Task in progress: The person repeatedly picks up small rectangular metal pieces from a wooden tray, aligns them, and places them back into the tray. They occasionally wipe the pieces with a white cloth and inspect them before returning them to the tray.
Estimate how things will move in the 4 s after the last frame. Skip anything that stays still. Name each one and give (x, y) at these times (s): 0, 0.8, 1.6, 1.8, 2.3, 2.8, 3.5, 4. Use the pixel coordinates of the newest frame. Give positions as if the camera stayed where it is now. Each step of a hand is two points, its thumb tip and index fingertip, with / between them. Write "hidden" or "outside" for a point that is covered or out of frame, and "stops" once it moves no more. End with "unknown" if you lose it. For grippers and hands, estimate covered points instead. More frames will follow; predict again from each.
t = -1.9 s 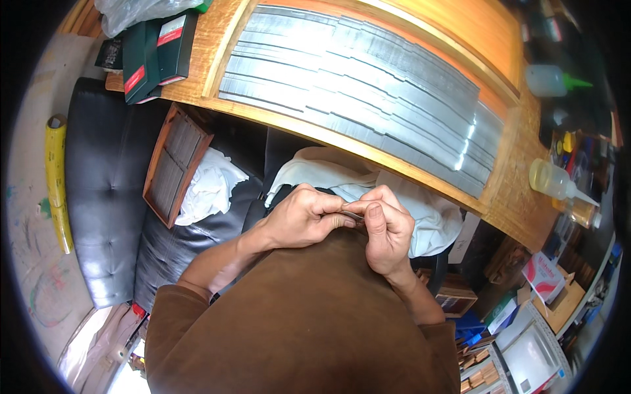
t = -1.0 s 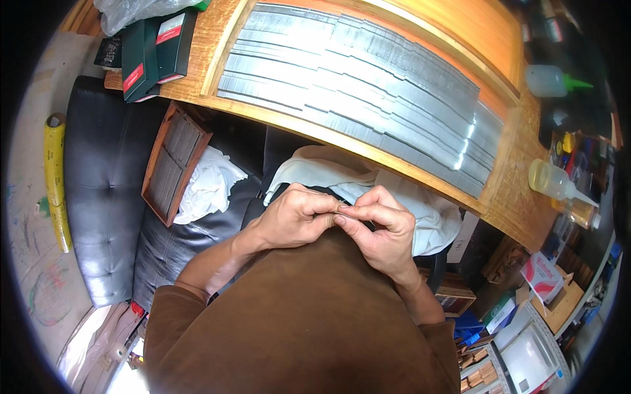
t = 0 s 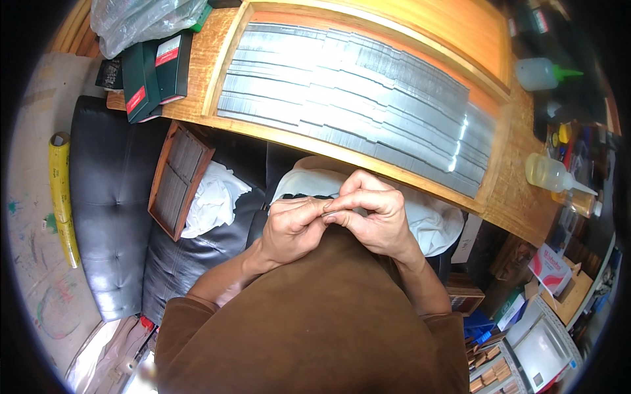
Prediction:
stack of thin metal needles: (328, 213) (333, 211) (374, 202) (346, 200) (333, 212) (348, 211) (371, 217) (369, 212)
left hand: (327, 214)/(338, 204) (329, 214)/(339, 204) (351, 218)/(353, 215) (354, 223)/(355, 212) (346, 219)/(353, 210) (349, 189)/(358, 182) (384, 208)/(386, 202) (387, 202)/(383, 204)
right hand: (329, 216)/(326, 208) (331, 217)/(330, 203) (417, 181)/(421, 172) (356, 185)/(359, 175) (338, 196)/(339, 187) (353, 265)/(357, 248) (348, 264)/(351, 255) (339, 261)/(345, 255)

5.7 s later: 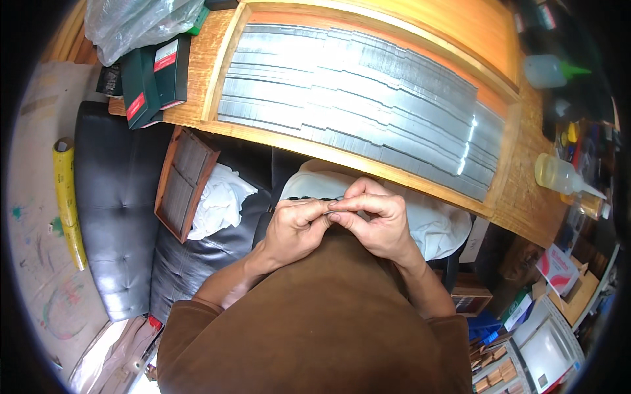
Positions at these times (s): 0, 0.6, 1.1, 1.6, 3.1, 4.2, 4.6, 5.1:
stack of thin metal needles: (333, 211) (334, 214) (333, 219) (344, 221) (343, 222) (359, 243) (368, 243) (384, 244)
left hand: (332, 214)/(341, 205) (332, 217)/(342, 207) (337, 220)/(344, 215) (341, 222)/(349, 218) (339, 226)/(348, 222) (370, 242)/(372, 240) (357, 227)/(359, 223) (518, 199)/(511, 174)
right hand: (334, 216)/(331, 205) (329, 222)/(330, 210) (329, 223)/(330, 214) (329, 224)/(337, 212) (339, 228)/(340, 217) (362, 228)/(361, 223) (371, 221)/(369, 217) (392, 222)/(389, 219)

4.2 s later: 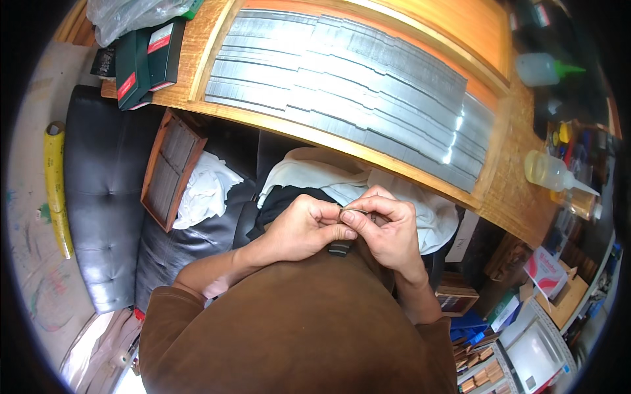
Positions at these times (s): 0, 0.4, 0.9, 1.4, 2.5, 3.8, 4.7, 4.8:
stack of thin metal needles: (342, 231) (351, 232) (368, 234) (360, 234) (434, 239) (365, 224) (353, 223) (352, 223)
left hand: (354, 231)/(355, 229) (340, 215)/(342, 211) (507, 189)/(499, 164) (371, 227)/(372, 224) (433, 235)/(442, 207) (381, 218)/(389, 226) (366, 212)/(379, 219) (365, 211)/(378, 217)
right hand: (345, 216)/(344, 211) (354, 210)/(352, 205) (376, 211)/(373, 209) (371, 209)/(371, 201) (403, 253)/(402, 253) (408, 207)/(401, 208) (359, 184)/(352, 186) (364, 184)/(354, 186)

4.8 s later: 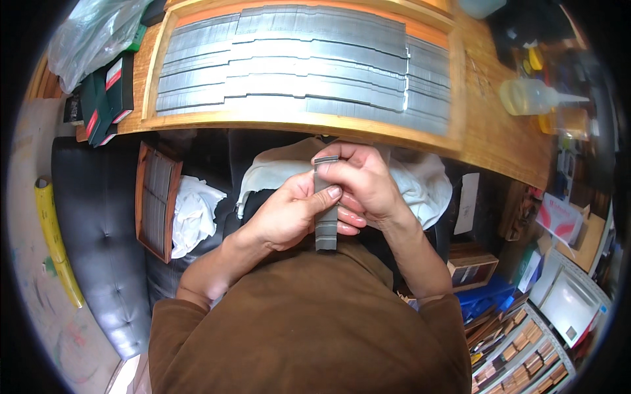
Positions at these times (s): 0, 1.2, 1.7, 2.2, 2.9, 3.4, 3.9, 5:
stack of thin metal needles: (326, 204) (323, 205) (308, 190) outside outside outside outside outside
left hand: (337, 188)/(354, 192) (336, 188)/(355, 193) (331, 197)/(352, 195) outside (202, 20)/(198, 1) (224, 9)/outside (223, 3)/(211, 0) (228, 18)/outside
right hand: (326, 159)/(318, 164) (334, 167)/(317, 161) (305, 185)/(299, 168) outside outside outside outside (460, 38)/(455, 39)

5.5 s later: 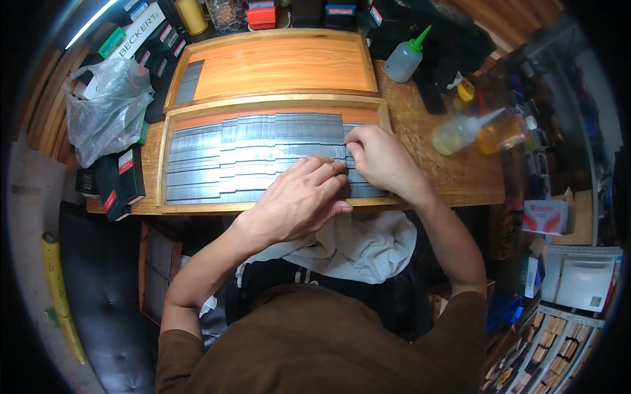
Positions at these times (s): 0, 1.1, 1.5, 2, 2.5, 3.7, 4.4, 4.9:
stack of thin metal needles: (338, 150) (338, 150) (338, 150) (339, 149) (348, 150) (302, 217) (322, 248) (324, 261)
left hand: (348, 210)/(343, 181) (343, 214)/(341, 188) (345, 210)/(334, 192) (346, 209)/(346, 189) (344, 209)/(340, 187) (298, 196)/(304, 191) (330, 233)/(331, 237) (330, 249)/(333, 231)
right hand: (352, 144)/(351, 142) (341, 158)/(348, 132) (341, 157)/(347, 131) (341, 156)/(349, 132) (347, 148)/(361, 130) (324, 263)/(332, 232) (316, 295)/(313, 286) (445, 243)/(398, 228)

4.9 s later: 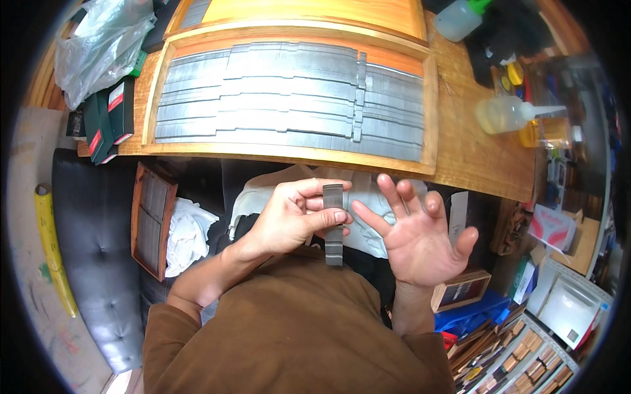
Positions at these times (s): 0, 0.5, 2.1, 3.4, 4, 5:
stack of thin metal needles: (333, 225) (329, 230) (335, 234) (331, 192) (324, 207) (304, 201)
white cloth: (357, 209) (357, 209) (357, 209) (346, 226) (338, 229) (334, 231)
left hand: (343, 213)/(349, 190) (338, 217)/(344, 194) (343, 218)/(350, 199) (335, 195)/(340, 192) (323, 193)/(330, 193) (292, 185)/(297, 188)
right hand: (479, 238)/(435, 207) (469, 215)/(420, 190) (462, 201)/(406, 184) (342, 225)/(352, 199) (337, 228)/(339, 209) (331, 240)/(335, 225)

